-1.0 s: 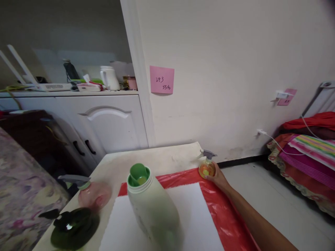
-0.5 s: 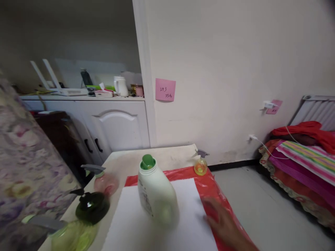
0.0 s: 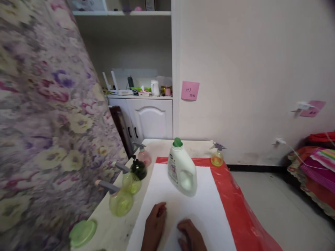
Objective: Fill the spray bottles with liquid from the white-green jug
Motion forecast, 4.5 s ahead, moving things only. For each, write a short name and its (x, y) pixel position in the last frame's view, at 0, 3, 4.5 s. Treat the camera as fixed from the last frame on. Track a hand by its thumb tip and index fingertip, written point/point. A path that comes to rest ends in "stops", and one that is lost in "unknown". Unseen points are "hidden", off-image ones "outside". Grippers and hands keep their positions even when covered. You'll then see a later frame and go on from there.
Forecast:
translucent yellow-green spray bottle: (121, 202) (178, 239) (182, 227)
gray trigger spray head: (108, 187) (167, 190) (153, 185)
left hand: (165, 211)/(166, 205) (165, 205)/(171, 196) (150, 197)/(153, 194)
right hand: (180, 244)/(176, 232) (195, 248)/(176, 229) outside/(187, 215)

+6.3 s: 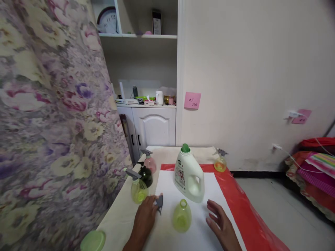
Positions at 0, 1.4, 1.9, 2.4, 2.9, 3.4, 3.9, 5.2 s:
white-green detergent jug: (188, 174) (191, 175) (217, 192) (220, 208) (221, 212) (220, 212) (224, 213) (225, 214)
right hand: (208, 216)/(210, 203) (200, 171)/(202, 183) (225, 182)/(233, 195) (228, 211)/(235, 216) (231, 216)/(235, 219) (228, 218)/(235, 218) (228, 216)/(236, 216) (228, 216)/(239, 216)

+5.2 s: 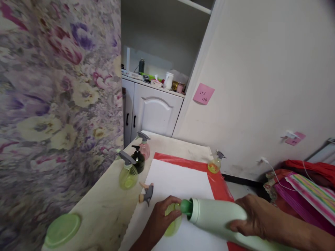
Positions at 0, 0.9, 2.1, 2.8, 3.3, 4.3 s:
white-green detergent jug: (226, 222) (228, 222) (230, 223) (231, 224) stops

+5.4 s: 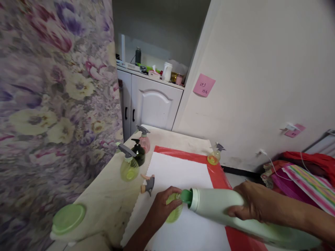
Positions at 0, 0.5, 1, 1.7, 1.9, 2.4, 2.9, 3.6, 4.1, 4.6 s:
white-green detergent jug: (233, 212) (233, 212) (234, 213) (235, 213) (236, 213) (236, 213) (236, 212) (235, 212) (225, 214) (193, 164)
left hand: (181, 200)/(183, 196) (181, 200)/(182, 195) (182, 200)/(183, 196) (181, 200)/(183, 195) (181, 200)/(183, 195) (182, 201)/(183, 196) (182, 200)/(183, 196) (181, 200)/(183, 195) (180, 200)/(182, 195) (175, 204)/(180, 195)
right hand: (230, 211)/(242, 211) (230, 211)/(241, 210) (230, 210)/(243, 211) (228, 211)/(241, 210) (229, 210)/(241, 209) (228, 212)/(241, 208) (230, 212)/(244, 211) (229, 212)/(244, 211) (229, 212)/(234, 217) (212, 155)/(209, 172)

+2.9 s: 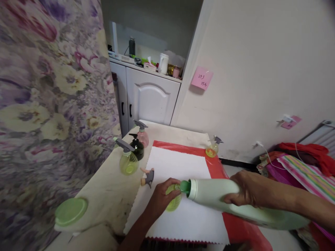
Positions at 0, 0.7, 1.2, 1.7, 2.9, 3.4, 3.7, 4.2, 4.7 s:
white-green detergent jug: (231, 199) (231, 200) (221, 202) (191, 157) (184, 153) stops
translucent yellow-green spray bottle: (173, 197) (173, 197) (172, 197) (171, 196) (169, 198) (168, 197) (174, 200) (182, 204) (183, 204)
gray trigger spray head: (148, 177) (148, 177) (148, 177) (148, 177) (148, 177) (147, 177) (154, 171) (172, 157) (200, 170)
left hand: (180, 191)/(181, 186) (180, 190)/(181, 186) (179, 191)/(180, 186) (174, 195)/(178, 186) (163, 182)/(166, 177) (140, 188)/(145, 178) unknown
right hand: (226, 200)/(239, 198) (225, 200)/(239, 198) (225, 199)/(230, 204) (209, 147)/(207, 164) (174, 214)/(178, 188) (167, 211)/(174, 185) unknown

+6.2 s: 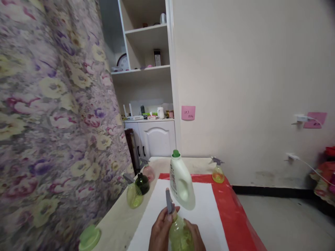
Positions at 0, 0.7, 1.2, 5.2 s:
translucent yellow-green spray bottle: (181, 236) (185, 247) (191, 250) (183, 245)
gray trigger spray head: (170, 202) (169, 209) (174, 211) (164, 214)
left hand: (171, 213)/(175, 207) (175, 217)/(176, 213) (176, 224)/(182, 214) (172, 222)/(175, 217)
right hand: (179, 240)/(182, 220) outside/(187, 228) (195, 233)/(179, 240) unknown

